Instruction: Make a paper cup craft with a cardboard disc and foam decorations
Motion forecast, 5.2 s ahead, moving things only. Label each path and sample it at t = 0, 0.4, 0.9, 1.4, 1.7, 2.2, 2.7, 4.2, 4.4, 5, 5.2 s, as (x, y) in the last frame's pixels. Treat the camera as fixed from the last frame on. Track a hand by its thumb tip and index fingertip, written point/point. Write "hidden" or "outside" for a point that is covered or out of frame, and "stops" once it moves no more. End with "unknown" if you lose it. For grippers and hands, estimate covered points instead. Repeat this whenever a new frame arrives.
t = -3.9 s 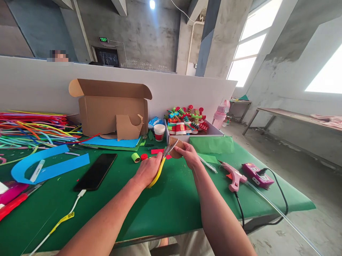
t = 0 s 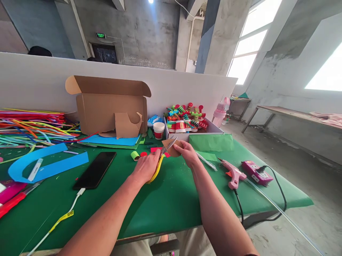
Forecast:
brown cardboard disc: (173, 147) (173, 147) (176, 149) (175, 151) (177, 152) (175, 147) (174, 148) (176, 147) (177, 148) (181, 150) (183, 148)
right hand: (172, 144)/(172, 144) (173, 145)/(173, 144) (175, 146)/(174, 145) (172, 149)/(171, 147) (174, 150)/(172, 147) (174, 143)/(174, 142) (172, 144)/(172, 143) (174, 143)/(173, 143) (174, 144)/(175, 144) (178, 147)/(177, 146) (181, 145)/(180, 143)

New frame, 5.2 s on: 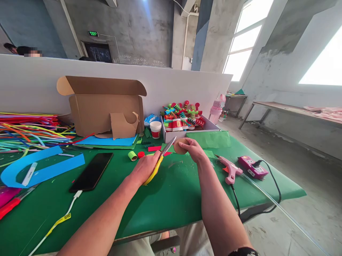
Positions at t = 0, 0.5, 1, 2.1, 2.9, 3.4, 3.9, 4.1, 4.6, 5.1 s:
scissors with red and yellow handles: (161, 156) (154, 150) (159, 154) (160, 155) (154, 151) (156, 153) (160, 155) stops
left hand: (159, 159)/(158, 158) (154, 154)/(154, 150) (156, 157)/(157, 154) (158, 159)/(159, 157) (154, 155)/(153, 153) (156, 156)/(156, 152) (158, 157)/(158, 154) stops

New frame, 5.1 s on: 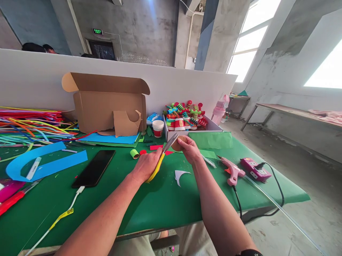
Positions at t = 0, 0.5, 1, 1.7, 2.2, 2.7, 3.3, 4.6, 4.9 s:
scissors with red and yellow handles: (162, 153) (163, 153) (158, 149) (147, 146) (159, 152) stops
brown cardboard disc: (177, 143) (178, 143) (179, 143) (161, 144) (171, 144) (180, 142) (178, 142) (175, 144) (175, 144)
left hand: (160, 156)/(160, 153) (160, 157)/(161, 155) (158, 153)/(157, 150) (158, 146)/(154, 140) (163, 155)/(163, 150) (160, 157)/(161, 152) stops
right hand: (177, 139)/(177, 138) (177, 139)/(177, 138) (178, 139)/(180, 138) (165, 148)/(167, 145) (171, 141)/(171, 140) (175, 139)/(177, 135) (175, 139)/(174, 136) (173, 141)/(173, 139) (173, 142)/(173, 139)

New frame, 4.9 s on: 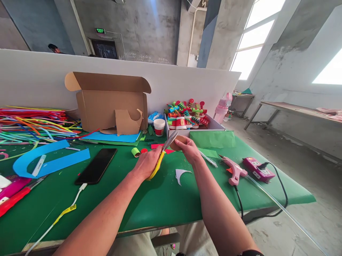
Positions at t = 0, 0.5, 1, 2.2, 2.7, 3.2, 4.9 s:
scissors with red and yellow handles: (162, 151) (163, 151) (157, 147) (164, 187) outside (175, 177) (158, 181)
brown cardboard disc: (176, 143) (177, 143) (176, 141) (199, 144) outside outside hidden
left hand: (160, 155)/(161, 150) (161, 154)/(160, 151) (158, 151)/(156, 149) (151, 186)/(158, 183) outside/(188, 247) (162, 181)/(171, 171) outside/(234, 218)
right hand: (174, 140)/(174, 138) (175, 140)/(174, 137) (178, 137)/(176, 133) (208, 139)/(204, 134) (338, 253)/(294, 232) outside/(255, 249) unknown

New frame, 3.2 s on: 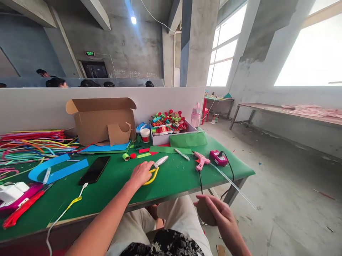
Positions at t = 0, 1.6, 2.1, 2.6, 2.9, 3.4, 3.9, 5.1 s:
scissors with red and yellow handles: (153, 167) (141, 172) (141, 172) (142, 170) (124, 177) (51, 202) (54, 193) (54, 193)
brown cardboard disc: (207, 211) hidden hidden hidden (180, 200) (171, 194) (163, 187) (154, 170)
left hand: (146, 173)/(153, 166) (192, 211)/(195, 189) (187, 209)/(190, 191) (132, 180)/(137, 172) (111, 193)/(118, 179) (33, 220)/(42, 209) (104, 176)/(104, 183) (140, 134)/(141, 138)

